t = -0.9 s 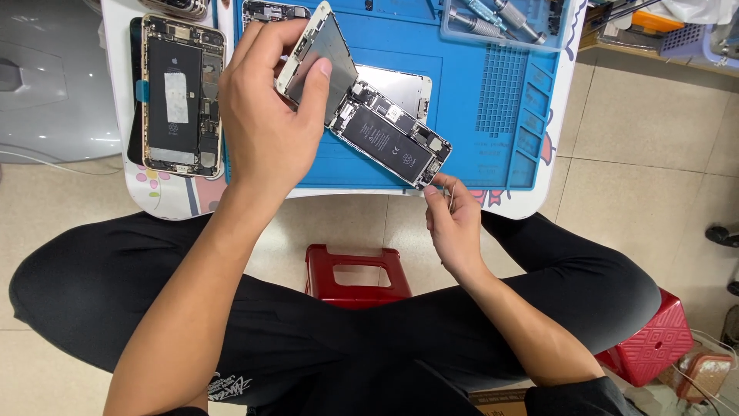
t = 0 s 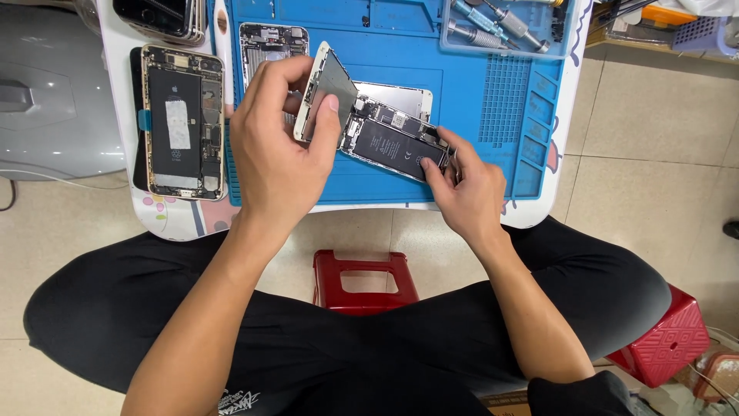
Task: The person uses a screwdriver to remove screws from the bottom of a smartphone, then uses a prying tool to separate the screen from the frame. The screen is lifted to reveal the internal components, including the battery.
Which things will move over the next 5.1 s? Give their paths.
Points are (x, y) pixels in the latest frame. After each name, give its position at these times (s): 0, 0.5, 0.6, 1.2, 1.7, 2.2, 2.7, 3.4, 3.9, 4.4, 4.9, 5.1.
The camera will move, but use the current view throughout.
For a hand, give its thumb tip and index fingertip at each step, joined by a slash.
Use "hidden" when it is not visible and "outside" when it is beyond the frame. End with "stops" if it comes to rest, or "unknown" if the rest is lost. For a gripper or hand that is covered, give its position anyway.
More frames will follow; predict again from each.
opened smartphone with attached white screen: (375, 134) (382, 134) (382, 134) (389, 136) (382, 139) (379, 140) (385, 146) (392, 152) (392, 156) stops
metal tweezers: (455, 169) (442, 183) (441, 184) (513, 151) (489, 158) (481, 155) (470, 152) (468, 165) (459, 170) stops
left hand: (326, 100)/(315, 75) (325, 94)/(316, 78) (327, 93)/(319, 77) (329, 93)/(317, 77) (329, 95)/(320, 79) (337, 105)/(320, 70) (352, 134)/(358, 96) (356, 126)/(371, 106) (362, 125)/(371, 101) (363, 123)/(375, 111) stops
right hand: (428, 162)/(440, 130) (425, 176)/(434, 156) (424, 177)/(434, 157) (493, 137)/(483, 140) (460, 153)/(459, 152) (452, 151)/(455, 153) (432, 147)/(441, 151) (432, 168)/(440, 168) (427, 170)/(421, 176) (430, 171)/(419, 174) (423, 169)/(419, 177) (424, 172)/(421, 182)

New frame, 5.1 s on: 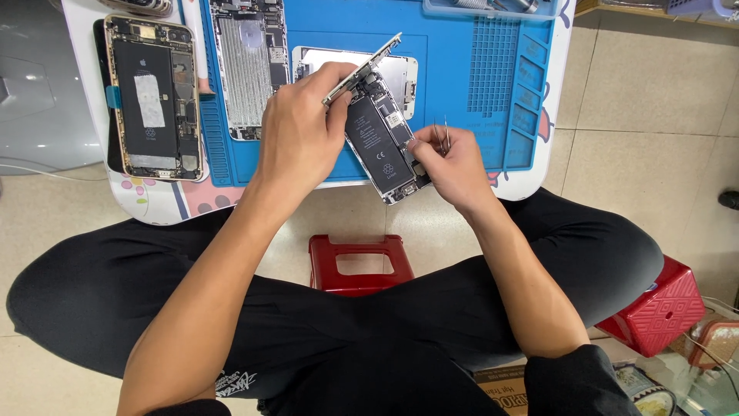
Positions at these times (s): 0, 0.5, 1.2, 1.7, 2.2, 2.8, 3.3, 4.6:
left hand: (343, 91)/(355, 78) (346, 93)/(356, 80) (344, 91)/(349, 77) (338, 94)/(317, 115) (341, 92)/(307, 117) (338, 88)/(333, 104) (331, 89)/(330, 92) (330, 76)/(324, 82)
right hand: (413, 144)/(410, 154) (413, 146)/(410, 154) (419, 148)/(414, 152) (424, 154)/(422, 163) (423, 159)/(425, 163) (420, 155)/(417, 158) (419, 154)/(418, 163) (419, 155)/(420, 165)

